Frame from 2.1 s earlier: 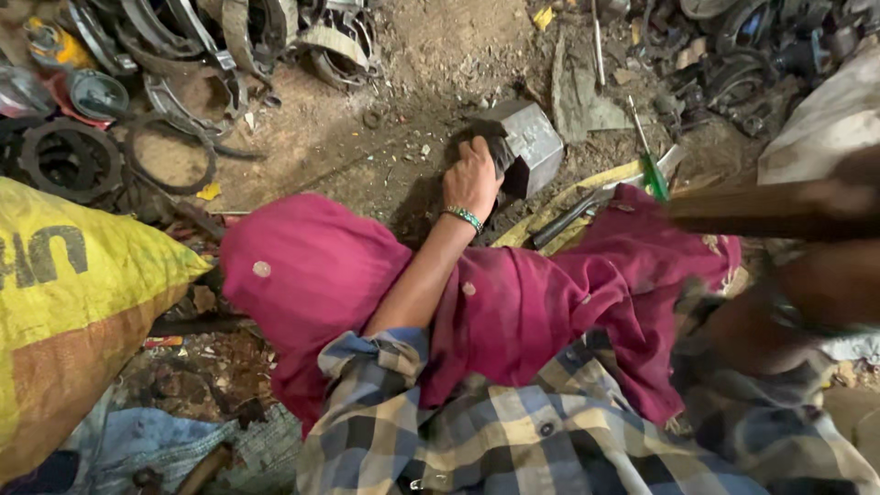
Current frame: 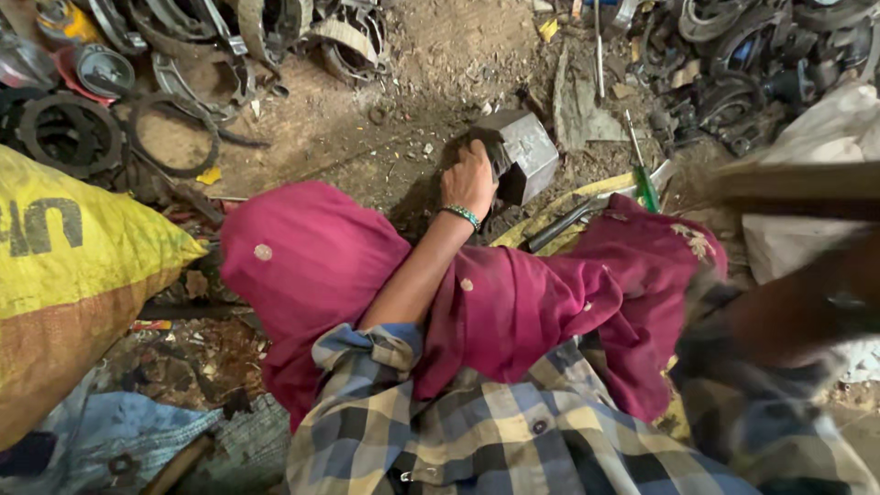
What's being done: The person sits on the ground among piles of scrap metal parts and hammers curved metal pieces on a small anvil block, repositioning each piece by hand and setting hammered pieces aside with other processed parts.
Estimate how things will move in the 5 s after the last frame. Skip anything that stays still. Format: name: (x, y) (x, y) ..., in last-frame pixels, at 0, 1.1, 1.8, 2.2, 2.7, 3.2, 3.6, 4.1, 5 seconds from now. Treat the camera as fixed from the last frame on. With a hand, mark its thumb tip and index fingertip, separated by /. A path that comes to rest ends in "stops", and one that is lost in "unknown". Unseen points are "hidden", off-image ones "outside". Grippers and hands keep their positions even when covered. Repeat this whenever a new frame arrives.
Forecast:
wooden-handled hammer: (811, 186) (751, 123) (691, 136) (792, 210) (791, 186) (608, 171) (786, 218) (763, 130) (588, 221)
dark grey rag: (490, 158) (479, 154) (476, 153) (482, 159) (476, 157) (474, 161) (479, 159) (475, 155) (451, 164)
left hand: (494, 177)/(478, 155) (484, 171)/(466, 148) (481, 172)/(465, 150) (481, 172)/(467, 154) (482, 174)/(462, 149) (469, 151)/(463, 139) (485, 178)/(465, 155) (485, 176)/(465, 149) (464, 165)/(454, 112)
right hand: outside/(873, 161) (717, 167)/(705, 173) (681, 149)/(673, 159) (850, 185)/(809, 179) (779, 175)/(755, 179) (596, 169)/(597, 179) (865, 196)/(825, 181) (748, 157)/(727, 154) (582, 188)/(591, 181)

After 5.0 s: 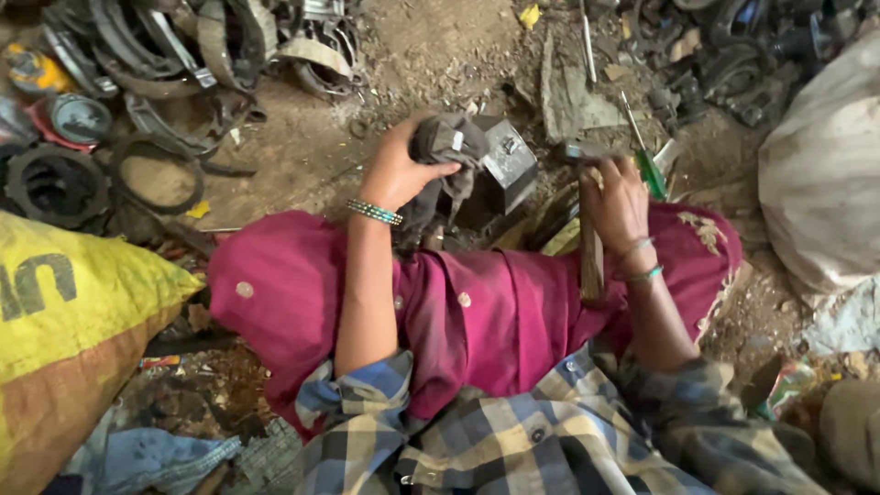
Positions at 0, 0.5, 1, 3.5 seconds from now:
wooden-handled hammer: (590, 213) (591, 235) stops
dark grey rag: (443, 168) (406, 124) (395, 109) (415, 138)
small metal piece: (448, 140) (426, 103) (423, 84) (372, 89)
left hand: (456, 167)/(440, 114) (432, 124)/(396, 87) (427, 108)/(386, 75) (405, 122)/(375, 86)
right hand: (584, 177)/(593, 168) (517, 160)/(522, 150) (561, 133)/(541, 135) outside

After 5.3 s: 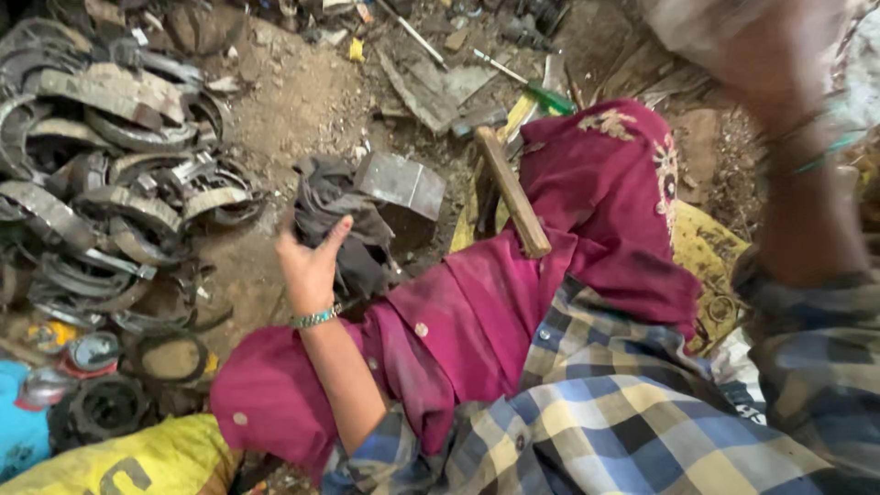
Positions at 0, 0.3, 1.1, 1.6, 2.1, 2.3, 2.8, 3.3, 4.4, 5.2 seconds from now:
wooden-handled hammer: (506, 186) (507, 184) (496, 94) stops
hexagonal steel anvil block: (400, 195) (400, 195) (400, 195) (400, 195) (391, 196) (390, 193) (393, 148) (399, 137) (397, 136) (396, 148)
dark grey rag: (341, 220) (323, 237) (335, 244) (295, 268) stops
left hand: (348, 219)/(320, 199) (330, 217)/(295, 210) (368, 248)/(326, 228) (370, 198)/(374, 216) (399, 214)/(402, 221) (404, 218)/(405, 215) (403, 186)/(406, 174) (412, 188)/(396, 179) (426, 194)/(397, 191) (372, 195)/(374, 196)

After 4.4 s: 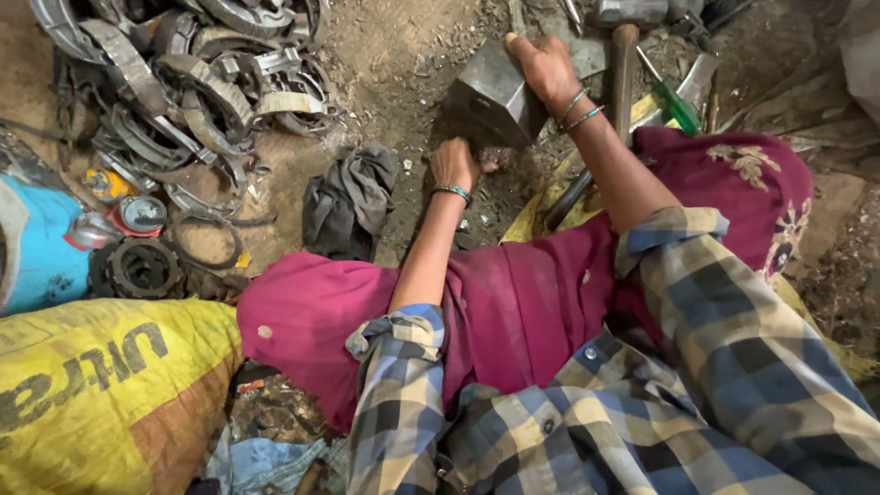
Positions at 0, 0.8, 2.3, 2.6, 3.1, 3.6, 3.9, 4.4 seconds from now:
left hand: (496, 158)/(468, 145) (441, 141)/(443, 142) (491, 127)/(491, 124) (500, 143)/(492, 136) (501, 119)/(469, 110) (318, 74)/(287, 70) (225, 116)/(188, 119) (272, 85)/(191, 61)
right hand: (502, 25)/(520, 59) (507, 40)/(519, 75) (541, 67)/(546, 101) (540, 78)/(541, 96) (542, 50)/(543, 72) (598, 134)/(602, 123) (578, 129)/(578, 124) (562, 147)/(560, 138)

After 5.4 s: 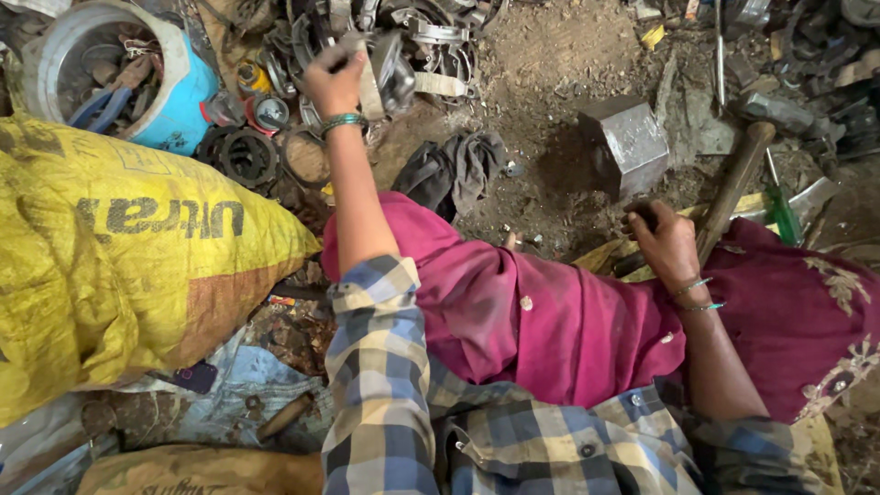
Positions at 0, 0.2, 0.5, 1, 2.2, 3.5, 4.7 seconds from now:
curved silver brake shoe: (371, 85) (379, 80) (486, 127) (498, 137) stops
curved silver brake shoe: (396, 80) (386, 131) (350, 157) (353, 149) stops
curved silver brake shoe: hidden hidden hidden hidden (475, 67) (490, 86) (472, 99)
left hand: (371, 38)/(358, 29) (388, 57)/(378, 36) (449, 71)/(450, 38) (462, 72)/(487, 39) (465, 89)/(465, 61) (488, 97)/(478, 57) (447, 54)/(439, 42)
right hand: (632, 215)/(637, 209) (631, 215)/(636, 209) (632, 217)/(635, 211) (627, 224)/(632, 216) (616, 225)/(624, 216) (629, 221)/(634, 213) (625, 223)/(630, 216)

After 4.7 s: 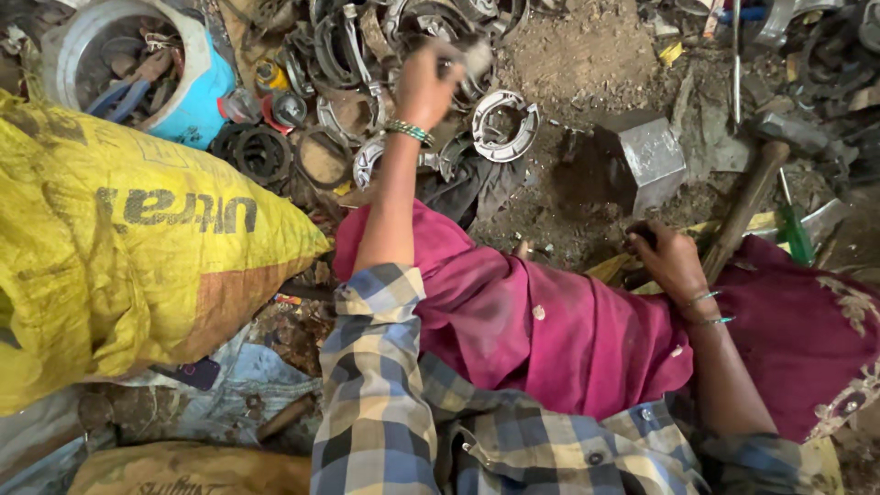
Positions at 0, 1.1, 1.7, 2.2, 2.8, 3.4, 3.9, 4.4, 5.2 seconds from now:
curved grey brake shoe: (467, 59) (548, 133) stops
curved grey brake shoe: hidden hidden hidden (389, 39) (492, 68) stops
left hand: (465, 62)/(458, 50) (355, 59)/(344, 63) (337, 50)/(316, 61) (399, 21)/(381, 8) (394, 28)/(362, 18) (375, 22)/(335, 18) (337, 31)/(341, 45) (383, 64)/(361, 29) outside/(305, 1)

